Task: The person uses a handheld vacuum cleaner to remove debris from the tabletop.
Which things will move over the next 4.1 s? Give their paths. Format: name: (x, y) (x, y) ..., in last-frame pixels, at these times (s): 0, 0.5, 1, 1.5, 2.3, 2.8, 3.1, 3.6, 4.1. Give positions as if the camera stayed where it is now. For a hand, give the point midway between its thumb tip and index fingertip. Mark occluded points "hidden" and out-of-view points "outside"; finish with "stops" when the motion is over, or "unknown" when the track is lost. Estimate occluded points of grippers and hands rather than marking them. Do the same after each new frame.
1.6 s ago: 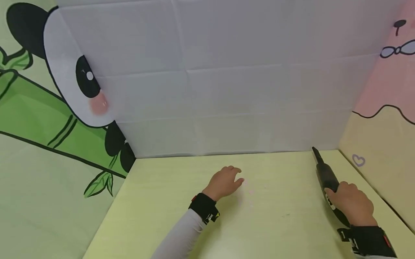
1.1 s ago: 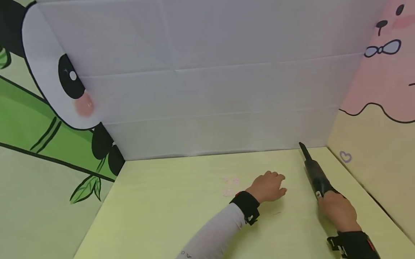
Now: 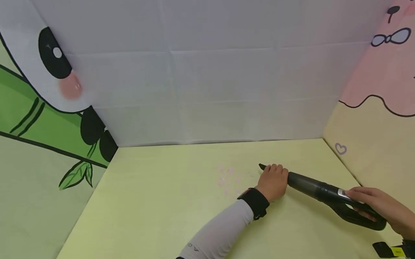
black handheld vacuum cleaner: (326, 193) (329, 200) (322, 193) (315, 190) (313, 189) (306, 189) (302, 187) (303, 192) (303, 172)
left hand: (277, 176) (282, 189) (278, 181) (272, 181) (270, 183) (263, 184) (259, 184) (259, 189) (262, 173)
right hand: (338, 194) (346, 202) (337, 197) (326, 193) (324, 191) (317, 189) (313, 188) (314, 191) (314, 175)

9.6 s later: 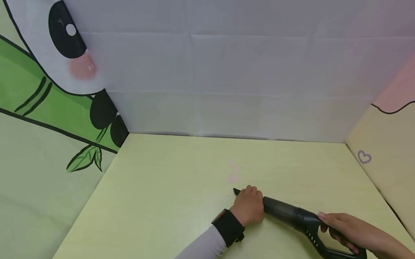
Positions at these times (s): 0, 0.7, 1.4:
black handheld vacuum cleaner: hidden (306, 202) (315, 185)

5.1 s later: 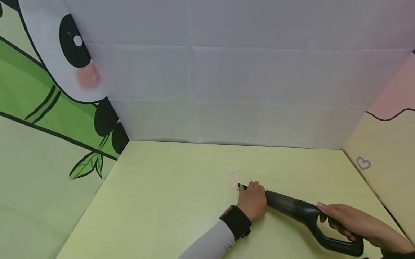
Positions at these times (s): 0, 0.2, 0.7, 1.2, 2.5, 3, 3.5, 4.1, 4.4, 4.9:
black handheld vacuum cleaner: (301, 210) (296, 211) (294, 212) (306, 211) (297, 202) (293, 202) (294, 200) (305, 201) (295, 197) (298, 205)
left hand: (256, 196) (251, 197) (250, 200) (260, 195) (254, 188) (251, 188) (253, 185) (261, 185) (255, 184) (254, 190)
right hand: (313, 214) (308, 213) (308, 214) (320, 215) (309, 207) (305, 205) (306, 204) (316, 206) (306, 202) (310, 210)

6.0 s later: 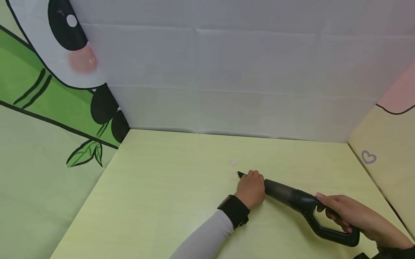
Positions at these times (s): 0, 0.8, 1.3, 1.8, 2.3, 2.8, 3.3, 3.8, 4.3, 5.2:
black handheld vacuum cleaner: (299, 200) (298, 205) (300, 205) (291, 196) (300, 191) (289, 183) (284, 175) (280, 165) (280, 157) (271, 170)
left hand: (254, 185) (253, 190) (252, 191) (249, 182) (257, 177) (250, 171) (246, 166) (243, 161) (243, 159) (233, 171)
right hand: (311, 205) (313, 211) (312, 209) (308, 204) (316, 199) (303, 188) (297, 179) (291, 167) (291, 158) (281, 169)

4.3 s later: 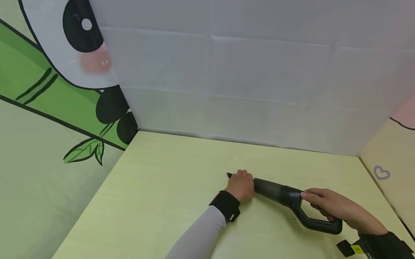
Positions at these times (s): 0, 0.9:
black handheld vacuum cleaner: (286, 196) (271, 210)
left hand: (243, 186) (228, 199)
right hand: (299, 201) (282, 212)

